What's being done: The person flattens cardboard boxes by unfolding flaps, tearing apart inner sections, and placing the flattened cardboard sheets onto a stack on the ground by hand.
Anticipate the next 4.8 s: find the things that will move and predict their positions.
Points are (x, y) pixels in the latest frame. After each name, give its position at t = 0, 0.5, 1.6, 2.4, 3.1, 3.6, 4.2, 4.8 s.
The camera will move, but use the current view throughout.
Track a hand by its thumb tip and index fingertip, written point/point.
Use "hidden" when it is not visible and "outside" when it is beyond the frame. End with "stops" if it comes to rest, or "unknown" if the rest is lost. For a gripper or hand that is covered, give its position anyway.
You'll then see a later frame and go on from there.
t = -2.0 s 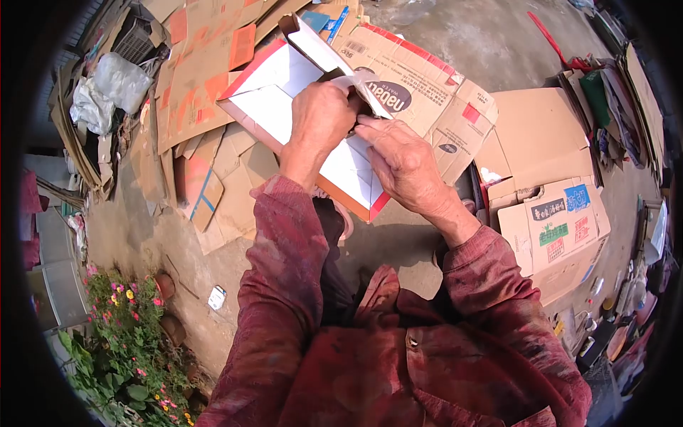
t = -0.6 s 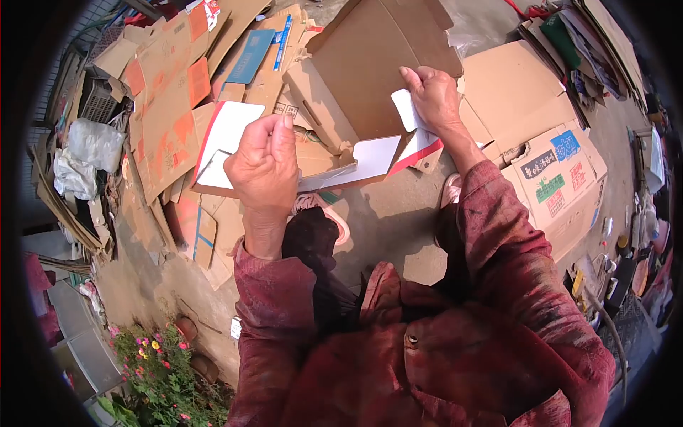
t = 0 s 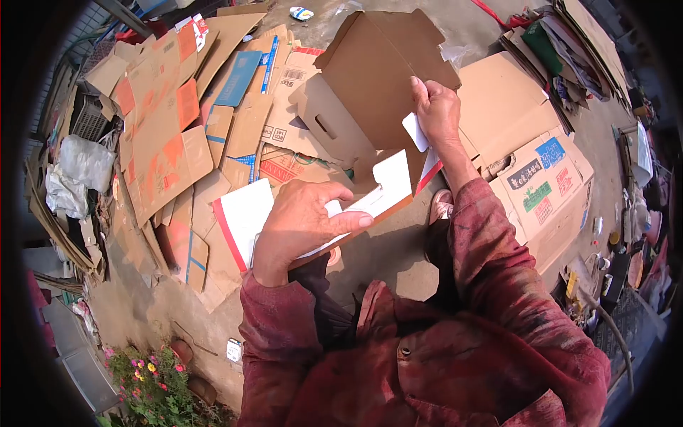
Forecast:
red and white cardboard box with brown interior: (361, 149) (357, 149) (384, 131) (368, 106) (360, 119) (361, 135) (373, 151) (366, 148)
left hand: (369, 220)/(345, 203) (344, 212)/(339, 199) (317, 187)/(308, 184) (289, 188)/(285, 155) (391, 165)/(373, 154) (399, 175)/(385, 164) (407, 193)/(392, 188) (397, 185)/(387, 183)
right hand: (412, 80)/(420, 101) (422, 74)/(429, 76) (476, 77)/(470, 77) (495, 85)/(486, 75) (460, 85)/(446, 75) (397, 122)/(415, 84) (382, 114)/(396, 120) (391, 115)/(407, 132)

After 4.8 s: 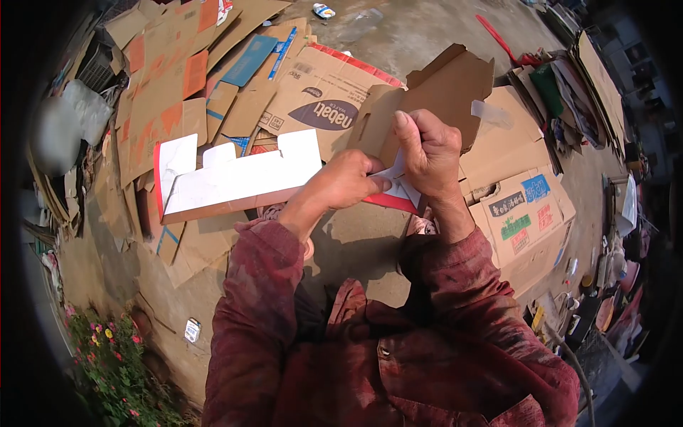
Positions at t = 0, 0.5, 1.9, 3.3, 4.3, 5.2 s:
red and white cardboard box with brown interior: (363, 144) (358, 157) (373, 172) (377, 210) (380, 236) (310, 237)
left hand: (385, 186)/(375, 183) (392, 183)/(390, 195) (395, 224)/(387, 209) (364, 252)/(354, 241) (297, 257)/(295, 217) (272, 235)/(270, 219)
right hand: (393, 117)/(404, 135) (393, 121)/(394, 139) (525, 120)/(503, 133) (429, 263)/(418, 221) (423, 304)/(421, 277) (404, 271)/(411, 256)

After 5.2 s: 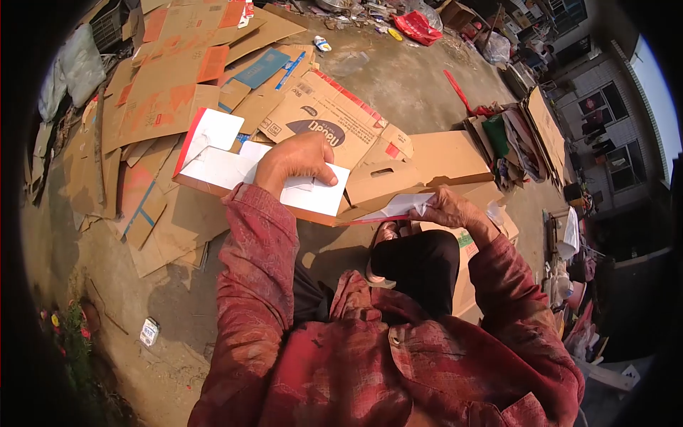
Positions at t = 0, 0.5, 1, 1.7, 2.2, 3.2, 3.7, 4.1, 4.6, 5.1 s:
red and white cardboard box with brown interior: (352, 192) (348, 189) (430, 117) (453, 173) (389, 193) (399, 213) (417, 225) (431, 221) (424, 221) (425, 225)
left hand: (329, 182)/(324, 173) (338, 159)/(326, 158) (445, 80)/(424, 80) (495, 82)/(490, 94) (442, 165)/(422, 157) (377, 236)/(375, 218) (383, 238)/(379, 224) (390, 238)/(385, 226) (388, 231)/(383, 227) (397, 239)/(390, 232)
right hand: (417, 223)/(418, 216) (416, 229)/(406, 222) (460, 179)/(453, 186) (473, 158)/(454, 159) (425, 185)/(412, 186) (421, 189)/(412, 188) (458, 206)/(464, 211) (414, 244)/(412, 239) (393, 241)/(396, 251) (396, 250)/(396, 254)

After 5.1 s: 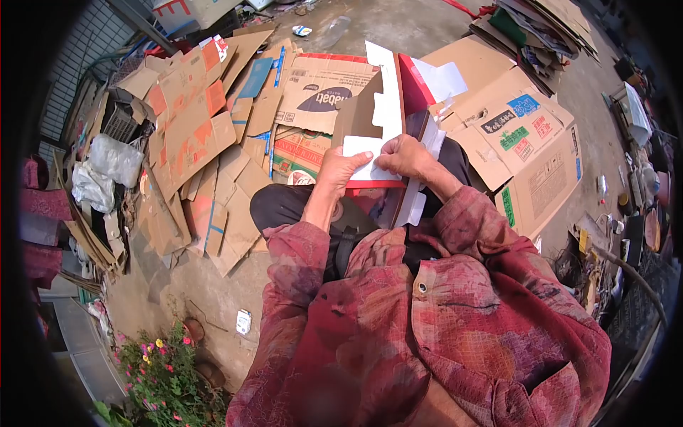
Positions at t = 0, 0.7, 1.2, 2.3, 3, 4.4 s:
red and white cardboard box with brown interior: (399, 128) (398, 123) (397, 122) (398, 124) (399, 120) (406, 115)
left hand: (370, 152)/(369, 149) (367, 140)/(367, 138) (372, 150)/(369, 142) (372, 148)/(371, 142) (368, 152)/(365, 142) (388, 158)/(383, 158)
right hand: (378, 163)/(385, 167) (370, 138)/(388, 157) (378, 153)/(384, 162) (378, 152)/(383, 158) (387, 138)/(369, 127) (373, 140)/(381, 134)

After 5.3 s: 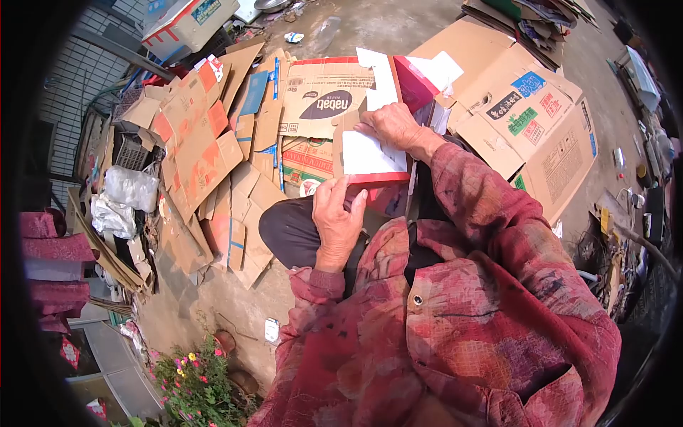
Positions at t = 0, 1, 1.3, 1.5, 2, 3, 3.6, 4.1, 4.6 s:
red and white cardboard box with brown interior: (393, 128) (395, 125) (392, 136) (391, 140) (397, 133) (369, 126) (379, 137) (435, 95) (444, 101)
left hand: (360, 193)/(346, 175) (374, 175)/(374, 170) (392, 198)/(388, 186) (402, 205)/(394, 200) (402, 205)/(393, 196) (408, 216)/(409, 143) (459, 227)/(433, 148) (395, 174)/(383, 172) (384, 161)/(394, 152)
right hand: (357, 128)/(374, 127) (353, 140)/(368, 136) (381, 80)/(393, 88) (410, 90)/(417, 90) (461, 104)/(475, 107) (428, 106)/(423, 99) (429, 121)/(426, 114) (507, 107)/(504, 101) (501, 130)/(497, 116)

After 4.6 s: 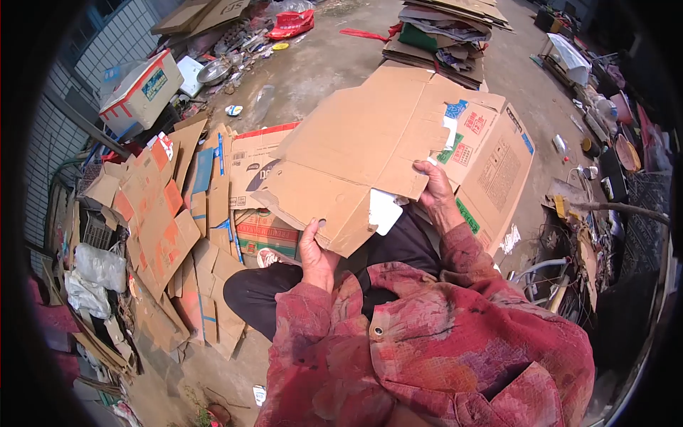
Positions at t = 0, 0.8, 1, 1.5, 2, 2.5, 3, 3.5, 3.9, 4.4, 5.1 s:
red and white cardboard box with brown interior: (357, 155) (356, 148) (358, 147) (346, 149) (354, 151) (330, 152) (338, 147) (338, 159) (255, 166) (208, 129) (262, 120)
left hand: (315, 220)/(324, 210) (305, 229)/(309, 217) (301, 225)/(307, 212) (293, 231)/(290, 210) (288, 228)/(294, 214) (276, 233)/(278, 213) (275, 233)/(282, 211) (286, 222)/(271, 195) (268, 210)/(238, 185) (304, 185)/(271, 160) (229, 230)/(252, 214)
right hand: (415, 166)/(411, 154) (409, 175)/(401, 164) (411, 177)/(405, 164) (422, 170)/(415, 161) (423, 177)/(416, 161) (414, 176)/(399, 170) (431, 169)/(413, 163) (445, 156)/(428, 146) (438, 108)/(441, 106) (218, 167)/(217, 124) (344, 65)/(323, 54)

